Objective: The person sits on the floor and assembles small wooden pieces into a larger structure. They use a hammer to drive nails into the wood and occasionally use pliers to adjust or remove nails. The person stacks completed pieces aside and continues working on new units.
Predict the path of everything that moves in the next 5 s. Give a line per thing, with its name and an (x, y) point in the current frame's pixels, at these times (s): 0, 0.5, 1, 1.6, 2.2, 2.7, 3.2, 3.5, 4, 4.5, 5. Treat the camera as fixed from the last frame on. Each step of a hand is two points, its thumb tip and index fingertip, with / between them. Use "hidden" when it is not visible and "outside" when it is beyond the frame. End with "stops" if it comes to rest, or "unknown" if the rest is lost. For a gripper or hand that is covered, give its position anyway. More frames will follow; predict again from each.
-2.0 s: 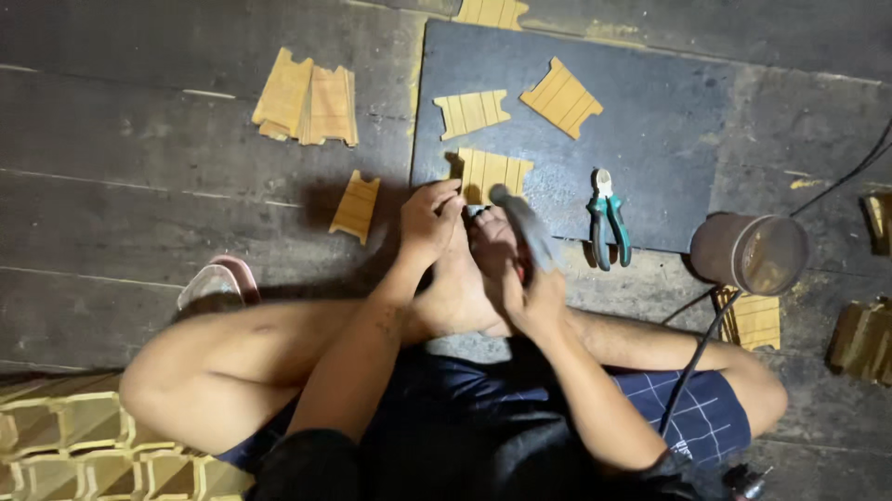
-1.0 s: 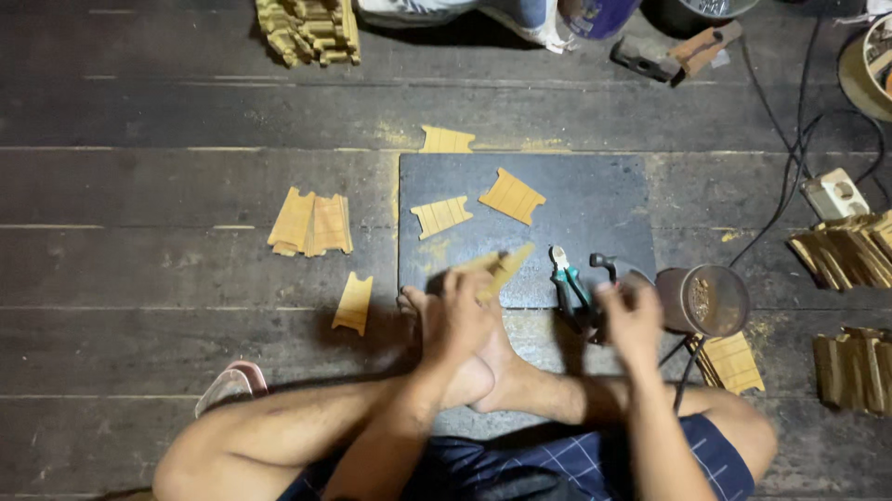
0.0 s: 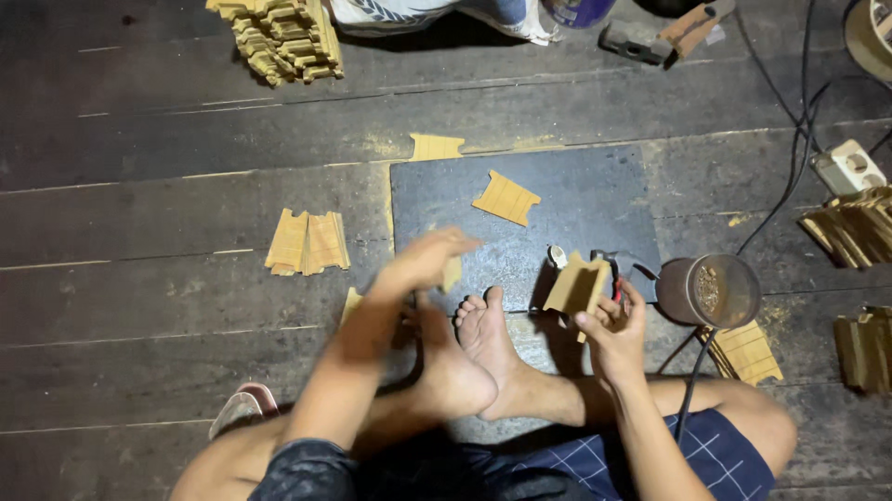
partly built wooden box: (578, 288) (558, 279) (475, 273) (460, 275) (465, 272) (463, 271) (463, 271) (470, 271) stops
narrow notched wooden panel: (450, 267) (474, 284) (454, 298) hidden hidden hidden hidden hidden hidden hidden hidden
left hand: (448, 280)/(478, 245) (445, 287)/(469, 261) (453, 303)/(446, 260) (448, 299)/(434, 260) (443, 298)/(439, 290) (442, 298)/(437, 290) (442, 300)/(441, 289) (466, 305)/(464, 251) (465, 302)/(475, 250) (458, 299)/(472, 251) (453, 297)/(470, 252)
right hand: (577, 314)/(624, 283) (545, 314)/(586, 258) (485, 310)/(478, 250) (474, 308)/(472, 274) (495, 295)/(496, 282) (496, 297)/(495, 283) (497, 295)/(497, 283) (500, 294)/(500, 284) (499, 297)/(500, 286) (660, 271)/(660, 254) (717, 281)/(721, 270)

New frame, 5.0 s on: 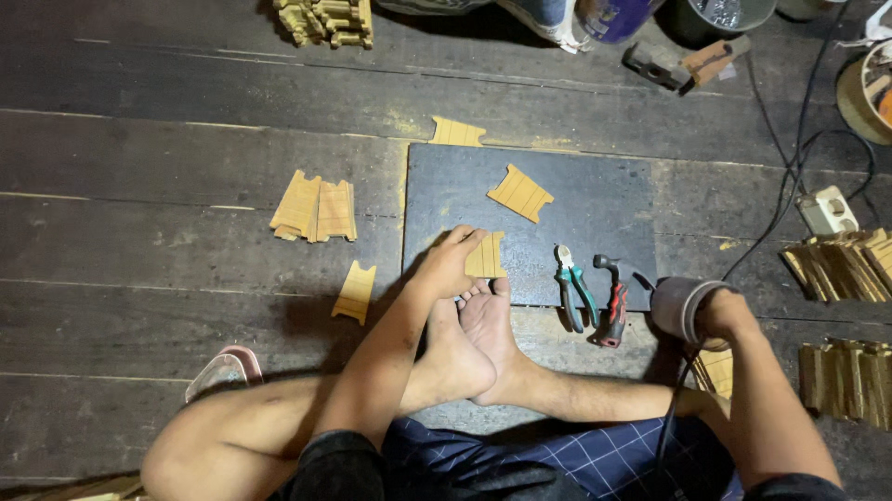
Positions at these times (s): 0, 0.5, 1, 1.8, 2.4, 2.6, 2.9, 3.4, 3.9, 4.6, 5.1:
claw hammer with red and black handle: (617, 295) (617, 295) (617, 295) (617, 295) (617, 295) (617, 295) (617, 295) (617, 295) (616, 283) (550, 294) (519, 291)
right hand: (705, 294)/(709, 285) (710, 300)/(712, 297) (616, 283)/(615, 280) (498, 276)/(502, 274) (501, 277)/(503, 275) (500, 276)/(501, 274) (501, 276)/(502, 272) (494, 276)/(494, 274) (600, 294)/(626, 279) (538, 317)/(547, 286) (517, 321)/(515, 289)

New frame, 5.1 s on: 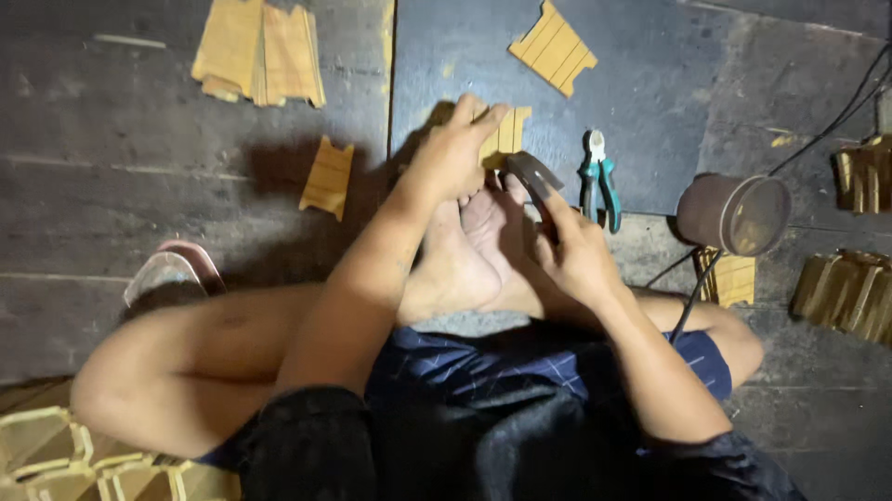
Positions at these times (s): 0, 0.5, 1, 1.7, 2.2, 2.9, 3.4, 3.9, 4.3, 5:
claw hammer with red and black handle: (541, 195) (536, 192) (544, 191) (534, 196) (644, 243) (614, 276) (614, 276) (614, 276) (614, 276) (592, 259)
partly built wooden box: (505, 136) (506, 130) (508, 136) (501, 128) (492, 139) (477, 141) (477, 142) (479, 140) (456, 136) (476, 137)
left hand: (473, 172)/(504, 112) (477, 164)/(505, 105) (479, 168)/(504, 110) (473, 175)/(503, 112) (466, 180)/(482, 107) (442, 168)/(438, 149) (440, 169)/(439, 151) (442, 168)/(441, 155) stops
right hand: (537, 235)/(540, 196) (538, 233)/(540, 203) (539, 238)/(547, 207) (534, 237)/(533, 205) (608, 258)/(633, 217) (735, 195)/(731, 187) (735, 213)/(731, 207) (619, 168)/(621, 157) (466, 157)/(475, 152) (575, 214)/(603, 213)

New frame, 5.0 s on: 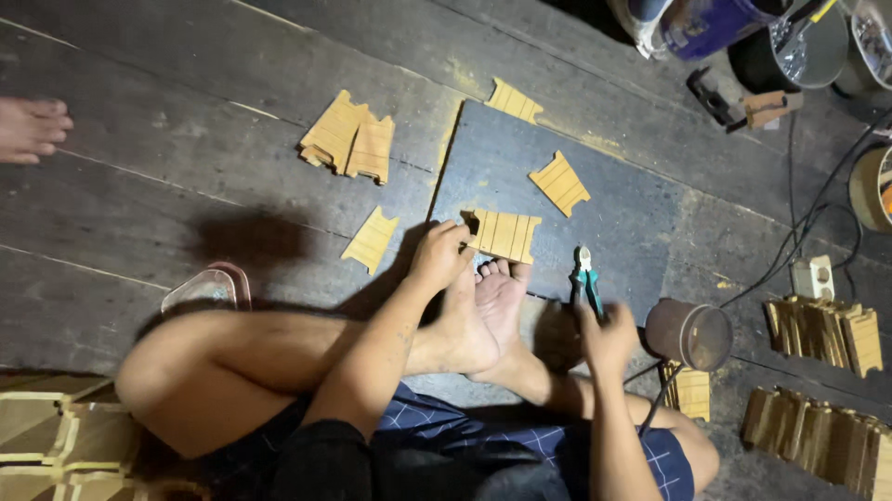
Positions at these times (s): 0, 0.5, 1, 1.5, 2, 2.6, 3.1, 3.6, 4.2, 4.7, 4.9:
claw hammer with red and black handle: (585, 341) (622, 334) (537, 275) (499, 255) (504, 258) (514, 267) (585, 349) hidden hidden (593, 353) (593, 353)
partly built wooden box: (502, 234) (501, 236) (505, 233) (509, 226) (508, 230) (511, 233) (518, 240) (540, 248) (506, 238) (520, 244) (510, 248)
wide notched wooden panel: (559, 184) (559, 184) (559, 184) (559, 184) (559, 184) (559, 184) (559, 184) (559, 184) (562, 181) (523, 216) (509, 239)
left hand: (472, 253)/(469, 246) (472, 245)/(472, 242) (471, 242)/(477, 237) (479, 241)/(482, 238) (470, 248)/(477, 241) (473, 246)/(478, 244) (502, 261)/(532, 214) (538, 286)/(532, 213) (485, 268)/(504, 203) (504, 243)/(507, 178) (515, 266)/(528, 206)
right hand: (569, 310)/(591, 313) (591, 346)/(626, 335) (534, 307)/(543, 269) (513, 306)/(508, 271) (515, 305)/(513, 274) (520, 309)/(509, 275) (581, 372)/(582, 334) (525, 299)/(571, 236) (562, 214)/(591, 186) (544, 249)/(565, 209) (526, 267)/(541, 222)

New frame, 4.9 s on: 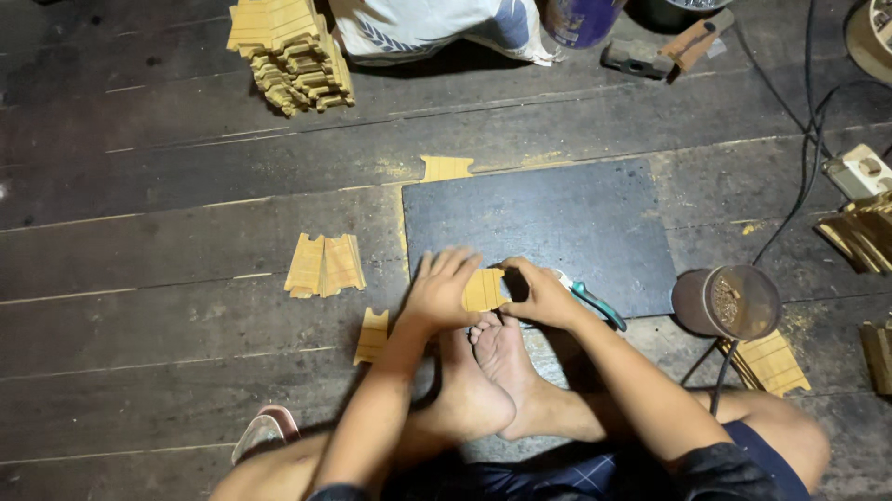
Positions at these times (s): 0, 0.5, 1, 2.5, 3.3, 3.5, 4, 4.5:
round plastic tub of nails: (726, 302) (726, 302) (707, 297) (705, 299) (722, 298) stops
left hand: (484, 317)/(478, 257) (492, 323)/(483, 272) stops
right hand: (502, 311)/(498, 264) (613, 289)/(626, 261) (726, 290)/(733, 281) (724, 300)/(726, 282) (516, 303)/(515, 300) (501, 306)/(506, 299) (497, 313)/(502, 308) (609, 392)/(627, 378)

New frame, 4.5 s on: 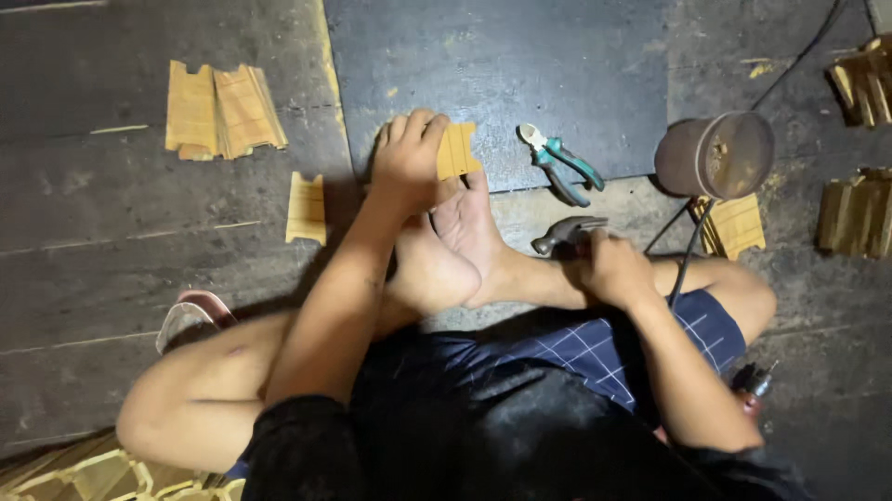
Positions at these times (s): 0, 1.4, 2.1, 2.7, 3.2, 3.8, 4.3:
claw hammer with red and black handle: (578, 239) (521, 206) (512, 207) (512, 202) (487, 176) (562, 240) (570, 243)
partly built wooden box: (454, 156) (449, 152) (450, 151) (449, 160) (448, 143) (444, 126) (446, 135)
wide notched wooden panel: (457, 149) (451, 144) (452, 144) (451, 153) (451, 135) (447, 116) (450, 125)
round plastic tub of nails: (715, 156) (715, 156) (715, 156) (715, 156) (715, 156) (715, 156) (686, 157)
left hand: (450, 175)/(444, 122) (445, 178)/(438, 116) (444, 184)/(439, 121) (446, 176)/(439, 123) (443, 153)/(441, 119) (441, 159)/(452, 85) (425, 174)/(427, 102)
right hand: (575, 261)/(594, 245) (488, 228)/(504, 244) (485, 227)/(497, 217) (491, 219)/(500, 228) (487, 225)/(494, 207) (558, 262)/(563, 226) (720, 149)/(712, 131)

